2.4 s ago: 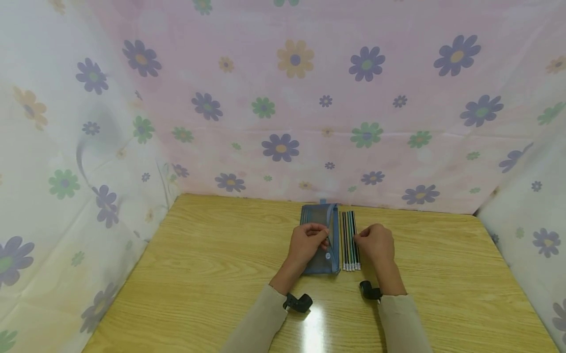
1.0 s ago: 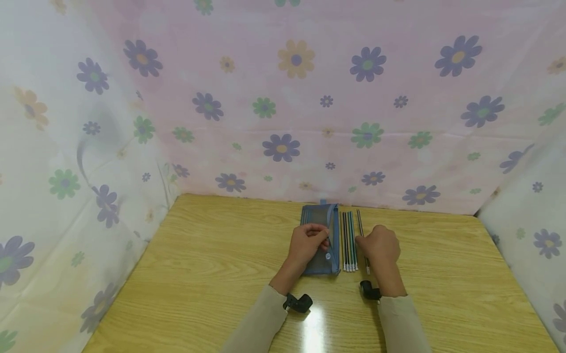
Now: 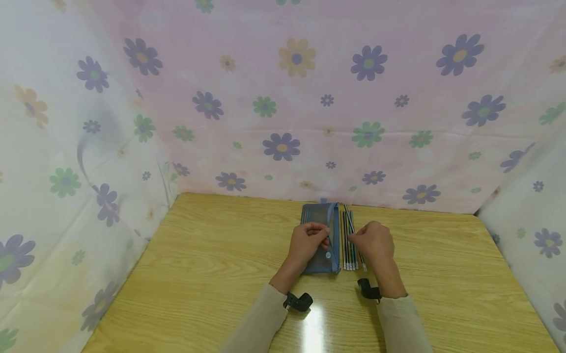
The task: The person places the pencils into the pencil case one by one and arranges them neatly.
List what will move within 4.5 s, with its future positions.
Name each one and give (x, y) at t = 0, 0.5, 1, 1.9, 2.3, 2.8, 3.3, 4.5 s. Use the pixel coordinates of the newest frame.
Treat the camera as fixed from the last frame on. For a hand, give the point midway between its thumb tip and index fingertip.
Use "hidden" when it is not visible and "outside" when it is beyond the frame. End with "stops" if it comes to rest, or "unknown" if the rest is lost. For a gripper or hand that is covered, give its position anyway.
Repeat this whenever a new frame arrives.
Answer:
dark striped pencil: (354, 237) (348, 236) (341, 237) (335, 238) hidden hidden hidden hidden
right hand: (347, 241) (342, 240) (335, 237) (329, 235) (330, 235) (342, 231) (349, 232) (352, 243)

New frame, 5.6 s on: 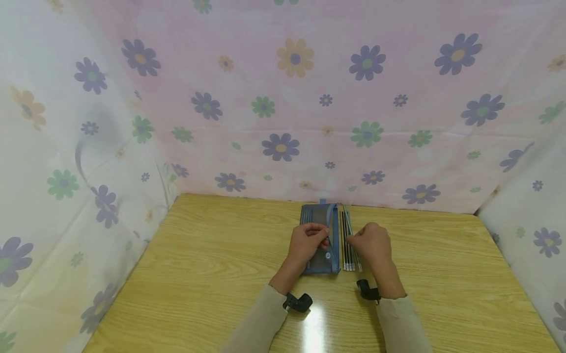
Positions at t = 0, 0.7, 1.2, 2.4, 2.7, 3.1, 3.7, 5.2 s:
green striped pencil: (353, 237) (343, 237) (337, 237) hidden hidden hidden hidden hidden
right hand: (345, 243) (339, 243) (329, 239) (330, 237) (335, 237) (341, 236) (346, 239) (349, 243)

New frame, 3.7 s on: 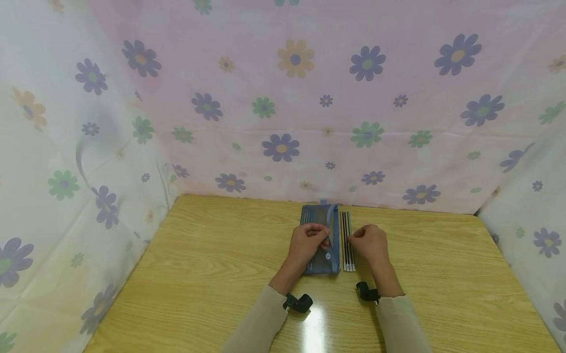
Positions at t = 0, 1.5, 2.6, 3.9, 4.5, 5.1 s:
green striped pencil: (351, 241) (356, 241) (347, 238) (338, 238) (334, 237) hidden
right hand: (346, 239) (349, 244) (343, 243) (331, 237) (330, 235) (336, 235)

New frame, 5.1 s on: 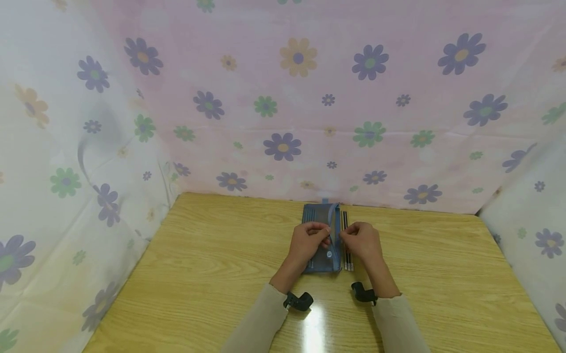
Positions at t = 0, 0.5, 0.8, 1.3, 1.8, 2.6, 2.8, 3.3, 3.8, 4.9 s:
yellow and black striped pencil: (350, 240) (350, 240) (350, 240) (351, 240) (352, 241) (345, 238) (343, 237) (339, 237) (336, 236) hidden
right hand: (337, 235) (342, 240) (345, 244) (346, 244) (347, 244) (339, 242) (337, 241) (335, 239) stops

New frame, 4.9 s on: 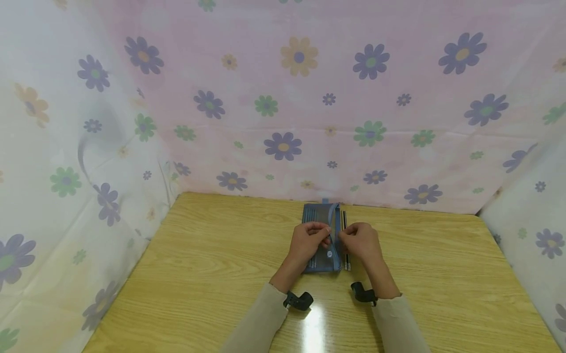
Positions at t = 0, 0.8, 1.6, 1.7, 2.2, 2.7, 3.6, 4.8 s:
right hand: (336, 236) (342, 242) (347, 243) (348, 243) (349, 245) (346, 245) (338, 242) (332, 234)

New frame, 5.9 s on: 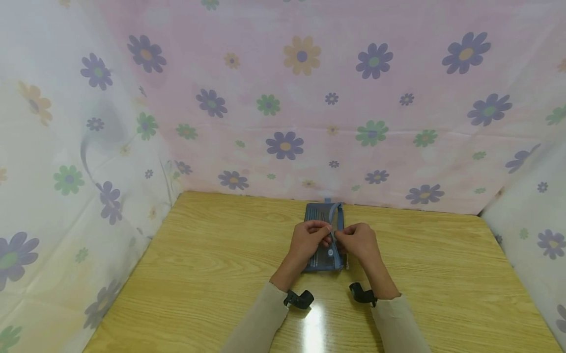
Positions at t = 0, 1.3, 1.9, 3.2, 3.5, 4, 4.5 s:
right hand: (332, 235) (342, 242) (344, 245) (342, 242) (340, 242) (335, 238) (335, 236)

